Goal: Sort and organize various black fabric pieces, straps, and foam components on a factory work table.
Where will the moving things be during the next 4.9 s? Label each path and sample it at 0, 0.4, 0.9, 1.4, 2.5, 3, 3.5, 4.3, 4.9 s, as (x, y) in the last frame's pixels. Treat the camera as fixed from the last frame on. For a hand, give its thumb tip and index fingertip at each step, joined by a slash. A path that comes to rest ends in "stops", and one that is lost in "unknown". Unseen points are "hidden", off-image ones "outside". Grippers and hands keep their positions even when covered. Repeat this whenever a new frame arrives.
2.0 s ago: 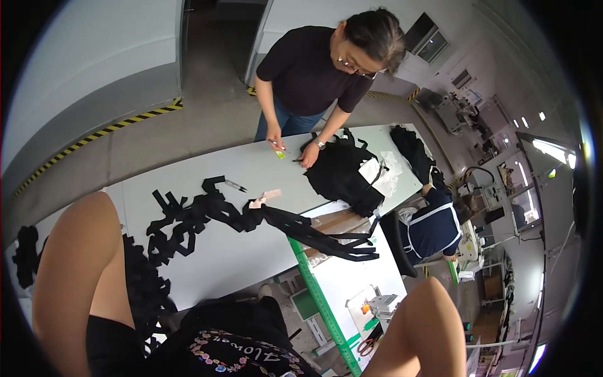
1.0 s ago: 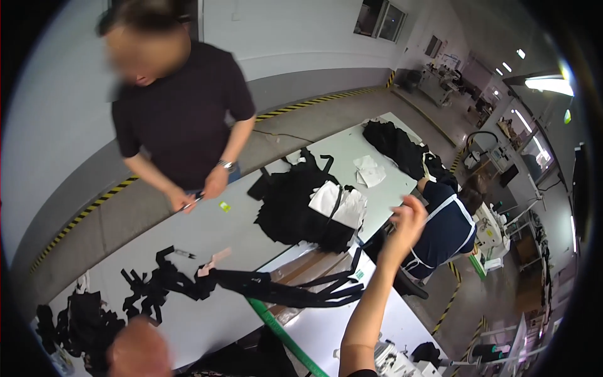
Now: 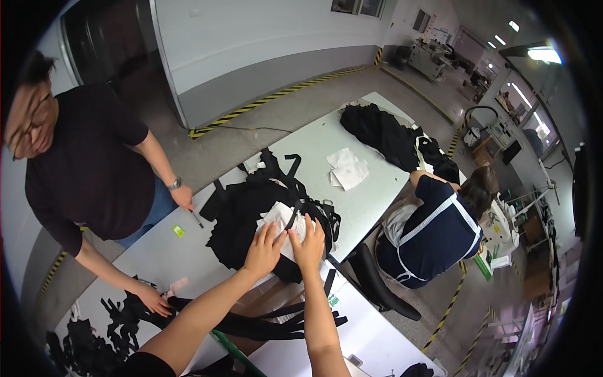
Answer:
tied black fabric bundle with white pieces: (264, 229) (264, 229) (261, 234) (257, 248) (235, 294) (235, 295) (235, 297) (230, 301) (228, 297)
banded bunch of black straps: (278, 170) (278, 170) (278, 170) (278, 170) (278, 170) (278, 170) (291, 229) stops
left hand: (278, 249)/(284, 232) (273, 242)/(284, 229) (254, 242)/(255, 238) (248, 258)/(256, 253) (212, 305)/(213, 292) unknown
right hand: (291, 232)/(309, 216) (289, 231)/(308, 216) (313, 239)/(319, 230) (316, 242)/(300, 243) (270, 298)/(265, 288) (292, 284)/(289, 284) (313, 260)/(315, 265) (263, 316)/(269, 316) (253, 323)/(264, 319)

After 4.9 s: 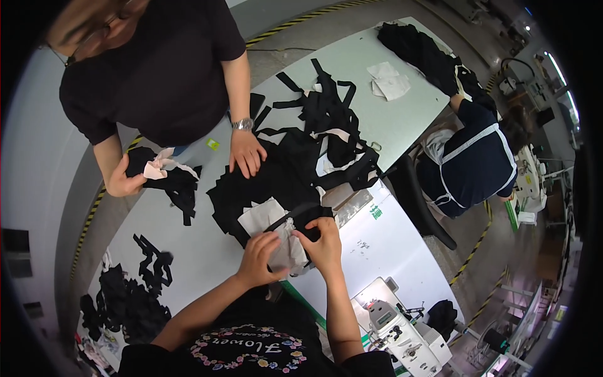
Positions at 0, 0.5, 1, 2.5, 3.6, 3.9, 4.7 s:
tied black fabric bundle with white pieces: (271, 205) (271, 211) (276, 212) (347, 61) stops
banded bunch of black straps: (334, 135) (334, 135) (334, 135) (324, 154) (324, 155) (319, 155) (316, 159)
left hand: (286, 268)/(279, 242) (266, 250)/(264, 237) (257, 239)/(253, 218) (319, 221)/(320, 217) (296, 221)/(303, 197) (304, 215)/(317, 199) (307, 218)/(309, 210)
right hand: (299, 233)/(311, 229) (309, 232)/(312, 230) (342, 210)/(319, 210) (332, 230)/(343, 223) (315, 230)/(325, 220) (321, 219)/(321, 210) (322, 213)/(318, 199)

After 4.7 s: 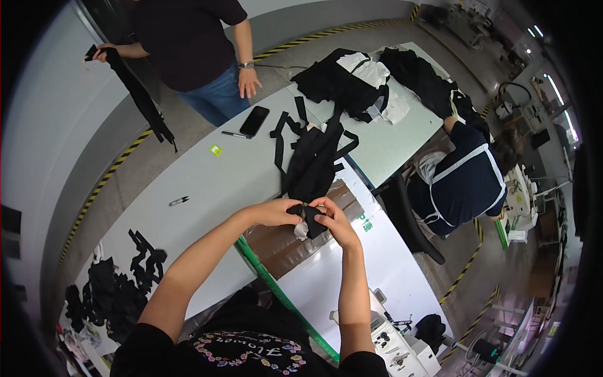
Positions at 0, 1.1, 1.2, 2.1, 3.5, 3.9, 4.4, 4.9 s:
banded bunch of black straps: (313, 170) (310, 170) (310, 172) (307, 187) stops
left hand: (301, 223)/(304, 217) (298, 221)/(299, 212) (299, 224)/(298, 211) (264, 260)/(267, 242) (231, 283)/(235, 271) (246, 291)/(253, 280) stops
right hand: (316, 219)/(312, 206) (302, 224)/(305, 207) (301, 225)/(304, 208) (292, 266)/(304, 248) (310, 354)/(329, 356) (318, 342)/(332, 342) (321, 332)/(329, 331) (327, 324)/(331, 324)

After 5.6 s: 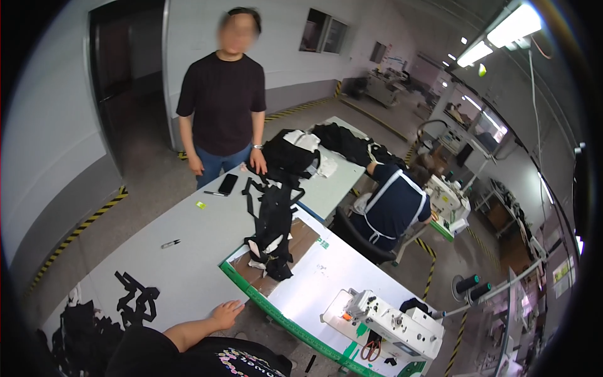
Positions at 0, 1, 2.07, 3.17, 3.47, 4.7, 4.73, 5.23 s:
black fabric stack with pink strip: hidden outside outside outside outside (251, 321) (245, 319) (169, 266)
left hand: (233, 322)/(244, 307) (225, 310)/(232, 302) (301, 371)/(298, 370) outside outside (248, 331)/(260, 333) (243, 327)/(256, 329) (172, 277)/(184, 275)
right hand: (321, 324)/(321, 330) outside outside outside outside (270, 327)/(267, 311) (261, 324)/(260, 305) (171, 272)/(169, 249)

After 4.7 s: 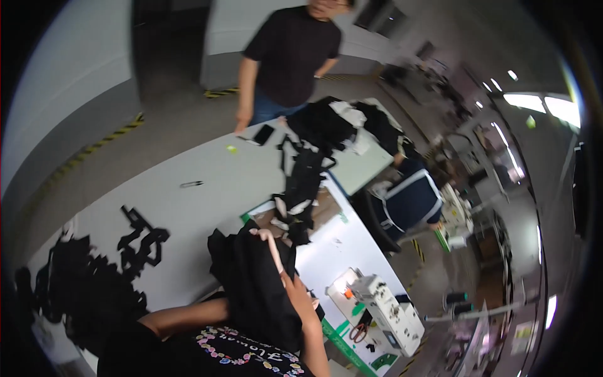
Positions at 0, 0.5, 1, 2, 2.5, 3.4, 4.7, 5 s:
black fabric stack with pink strip: (258, 281) (195, 210) (197, 231) (202, 233) (198, 232) (200, 232) (178, 235) (178, 235)
long black fabric strip: (141, 242) (141, 242) (141, 242) (141, 242) (134, 246) (88, 247) (116, 137) (122, 149)
left hand: (250, 287)/(261, 291) (190, 221)/(203, 221) (195, 246)/(207, 246) (196, 260)/(199, 259) (162, 256)/(151, 247) (72, 243)/(79, 242) (55, 196)/(62, 199) (62, 208)/(62, 200)
right hand: (281, 291)/(283, 272) (201, 220)/(206, 194) (196, 258)/(199, 242) (200, 259)/(202, 243) (202, 262)/(203, 245) (204, 260)/(202, 242) (237, 59)/(238, 75) (212, 76)/(211, 85)

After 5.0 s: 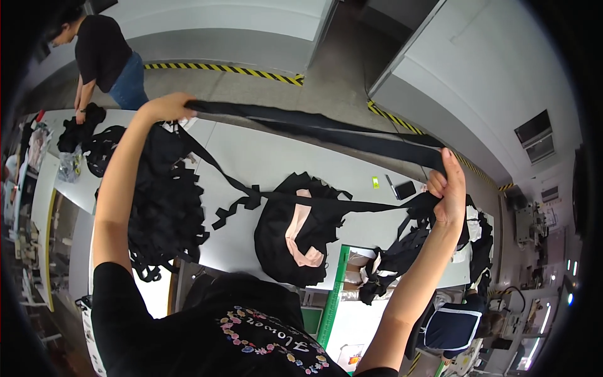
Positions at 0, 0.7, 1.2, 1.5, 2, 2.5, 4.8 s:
long black fabric strip: (316, 127) (314, 85) (261, 25) (248, 113) (233, 201) (245, 215) (522, 301)
left hand: (195, 115)/(198, 106) (242, 49)/(213, 87) (56, 62)/(63, 56) (108, 133)/(113, 138) (202, 195)/(227, 191) (231, 202)/(253, 198) (557, 167)/(557, 177)
right hand: (447, 149)/(439, 155) (361, 132)/(360, 130) (466, 110)/(462, 105) (478, 123)/(472, 123) (291, 179)/(291, 179) (255, 225)/(254, 222) outside

